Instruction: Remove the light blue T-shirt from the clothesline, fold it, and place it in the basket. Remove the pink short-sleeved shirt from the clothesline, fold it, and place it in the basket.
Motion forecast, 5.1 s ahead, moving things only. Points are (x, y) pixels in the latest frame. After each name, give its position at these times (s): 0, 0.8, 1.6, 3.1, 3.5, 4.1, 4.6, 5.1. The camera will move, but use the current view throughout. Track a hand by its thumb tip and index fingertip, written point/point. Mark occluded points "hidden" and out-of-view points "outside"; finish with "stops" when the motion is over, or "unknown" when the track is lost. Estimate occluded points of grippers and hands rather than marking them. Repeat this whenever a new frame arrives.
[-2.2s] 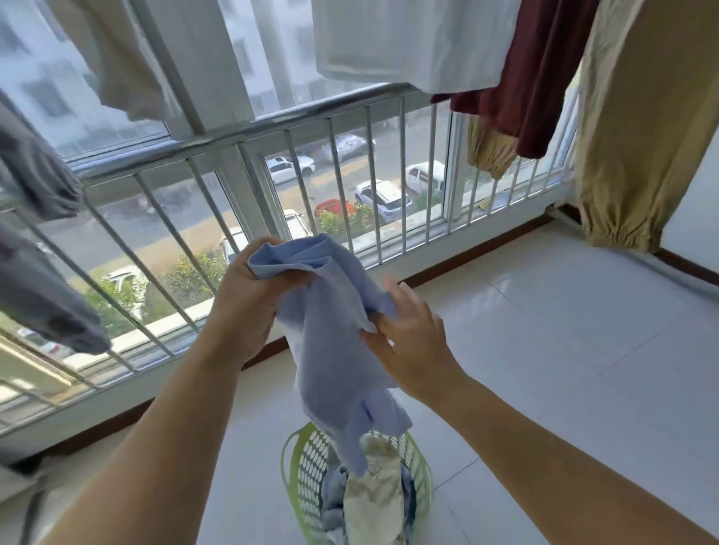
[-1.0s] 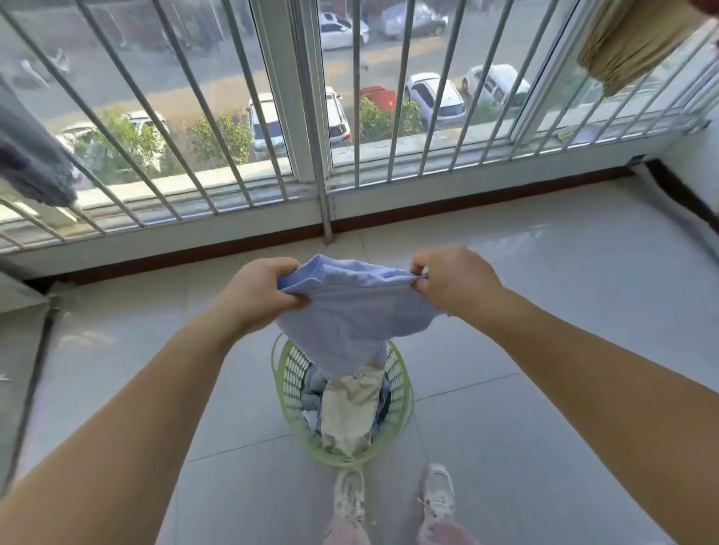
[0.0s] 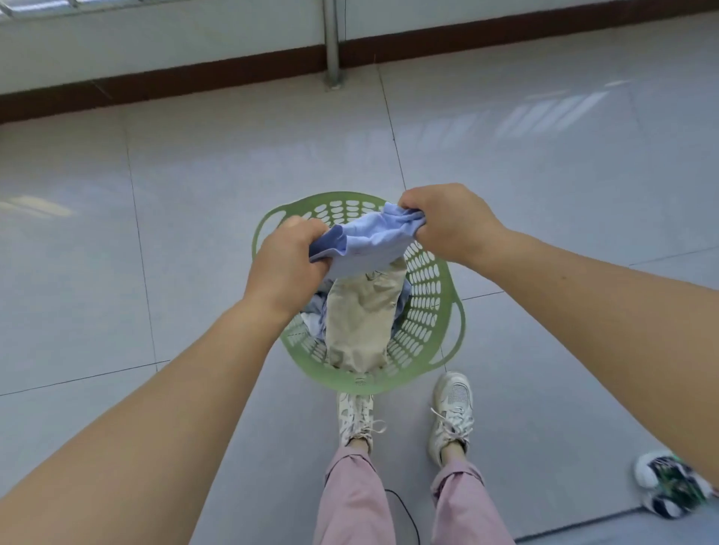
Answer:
light blue T-shirt: (366, 239) (384, 293) (400, 283) hidden hidden hidden hidden hidden
left hand: (326, 252)/(325, 252) (353, 330)/(352, 331) (389, 300)/(386, 269) unknown
right hand: (421, 216)/(424, 224) (413, 335)/(404, 337) (436, 296)/(420, 281) unknown

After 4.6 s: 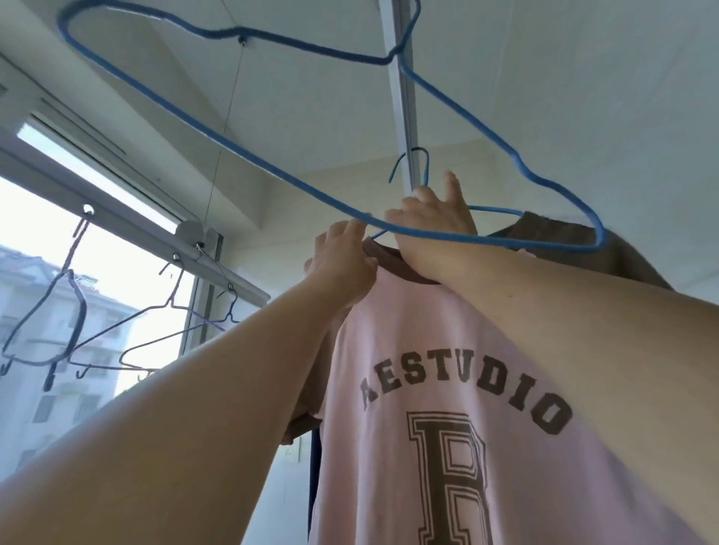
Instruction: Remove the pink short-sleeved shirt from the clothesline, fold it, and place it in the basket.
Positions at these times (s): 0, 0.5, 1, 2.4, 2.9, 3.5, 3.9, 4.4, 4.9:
pink shirt with brown sleeves: (449, 405) (516, 393) (501, 397) outside outside outside outside hidden hidden
blue wire hanger: (433, 211) (477, 200) (474, 206) hidden hidden hidden hidden hidden hidden
left hand: (370, 249)/(367, 210) (396, 248)/(408, 230) (424, 233)/(439, 234) (333, 479)/(327, 484) outside outside outside unknown
right hand: (401, 215)/(390, 215) (438, 209)/(427, 209) (448, 200)/(439, 201) (332, 454)/(308, 434) outside outside outside unknown

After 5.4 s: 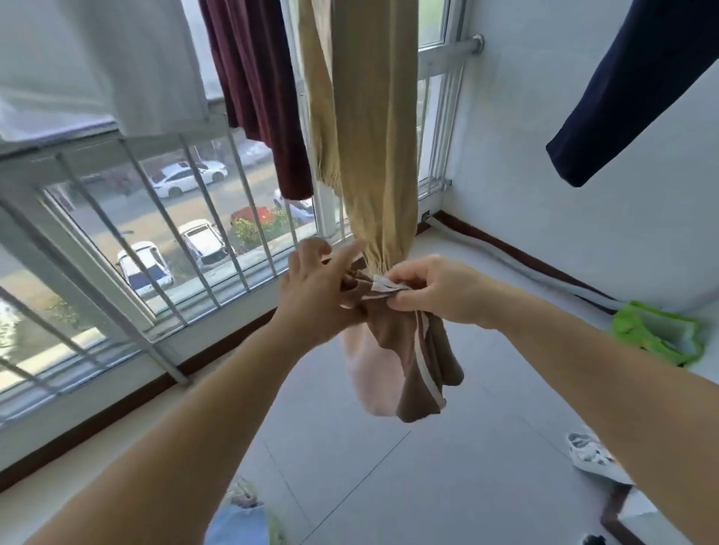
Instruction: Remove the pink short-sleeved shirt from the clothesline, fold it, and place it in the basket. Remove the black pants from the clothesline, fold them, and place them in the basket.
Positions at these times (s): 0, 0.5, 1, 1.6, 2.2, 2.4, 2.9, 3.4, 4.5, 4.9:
pink shirt with brown sleeves: (395, 354) (134, 515) outside outside outside outside outside outside (154, 539) hidden
left hand: (369, 309)/(364, 245) (220, 382)/(212, 356) (5, 502)/(1, 483) outside outside outside outside outside (306, 400)/(315, 393) (458, 230)/(467, 231)
right hand: (386, 298)/(380, 306) (277, 409)/(267, 402) (129, 417)/(146, 426) (67, 544)/(42, 544) (113, 506)/(103, 511) (146, 539)/outside outside (217, 532)/(213, 521) (308, 395)/(299, 385) (463, 227)/(451, 209)

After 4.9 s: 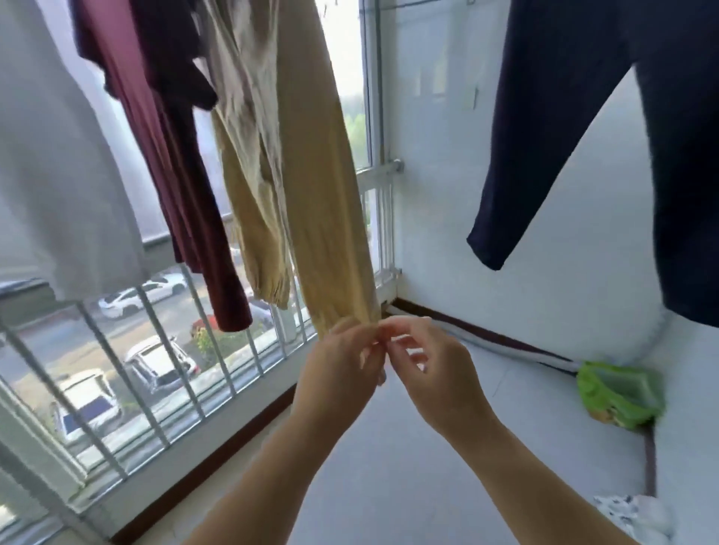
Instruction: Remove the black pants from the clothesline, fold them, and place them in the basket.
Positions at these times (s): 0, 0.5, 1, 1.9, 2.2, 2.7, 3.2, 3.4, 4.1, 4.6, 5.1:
black pants with white stripes: (595, 90) (595, 90) (595, 90) outside outside outside outside outside outside outside (534, 97)
left hand: (383, 346)/(392, 343) (539, 76)/(547, 73) outside outside outside outside outside outside outside outside (572, 45)/(554, 34)
right hand: (386, 342)/(373, 328) (554, 55)/(536, 48) outside outside outside outside outside outside outside outside (610, 30)/(593, 33)

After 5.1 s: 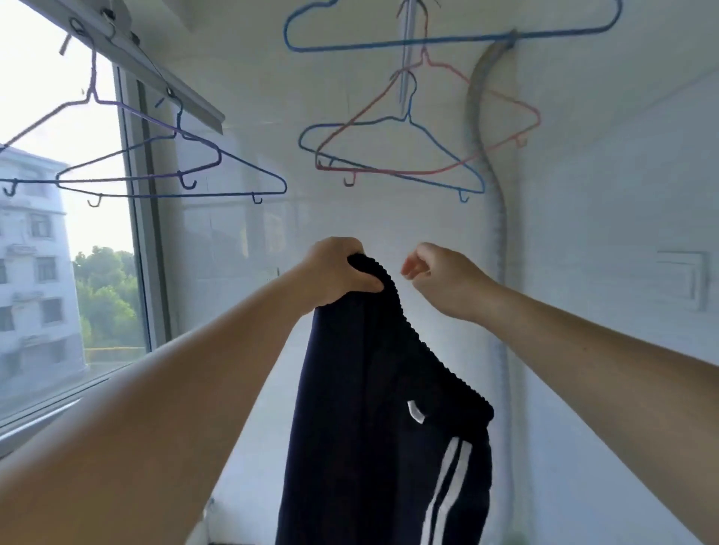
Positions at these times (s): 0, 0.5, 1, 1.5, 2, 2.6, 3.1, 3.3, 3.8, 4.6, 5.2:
black pants with white stripes: (382, 421) outside hidden hidden hidden hidden hidden hidden hidden hidden hidden
left hand: (385, 286)/(361, 274) (364, 489)/(321, 489) unknown
right hand: (420, 272)/(402, 273) outside outside unknown

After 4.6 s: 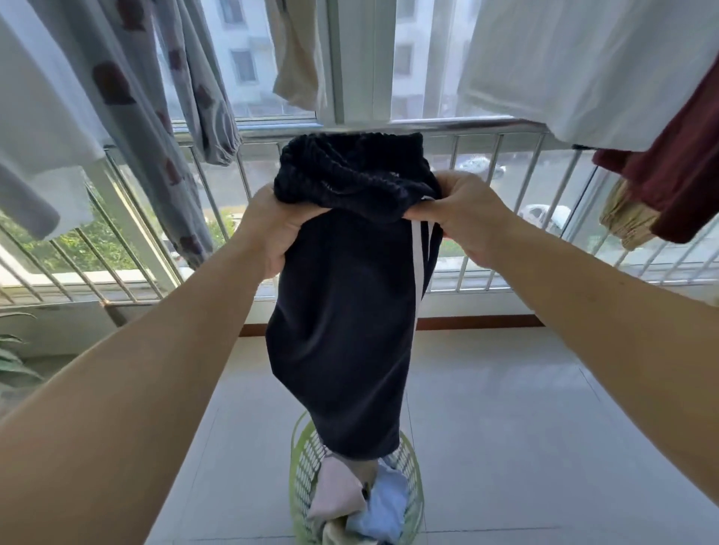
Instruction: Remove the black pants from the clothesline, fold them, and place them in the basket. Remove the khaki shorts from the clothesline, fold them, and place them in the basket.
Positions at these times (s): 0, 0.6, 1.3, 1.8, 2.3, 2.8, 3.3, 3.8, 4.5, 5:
black pants with white stripes: (348, 292) (314, 351) (305, 338) (306, 420) (328, 453) (352, 417) (354, 465) (355, 467) (355, 467) hidden
left hand: (344, 202)/(334, 187) (313, 313)/(312, 297) (310, 303)/(303, 288) (311, 419)/(313, 405) (324, 474)/(326, 459) (346, 409)/(347, 395) (325, 491)/(339, 469) (333, 497)/(350, 474) (425, 365)/(444, 336) outside
right hand: (394, 215)/(392, 197) (354, 314)/(353, 305) (347, 301)/(347, 288) (358, 430)/(354, 421) (362, 486)/(359, 473) (382, 407)/(380, 399) (386, 490)/(373, 477) (390, 498)/(375, 490) (472, 386)/(463, 372) outside

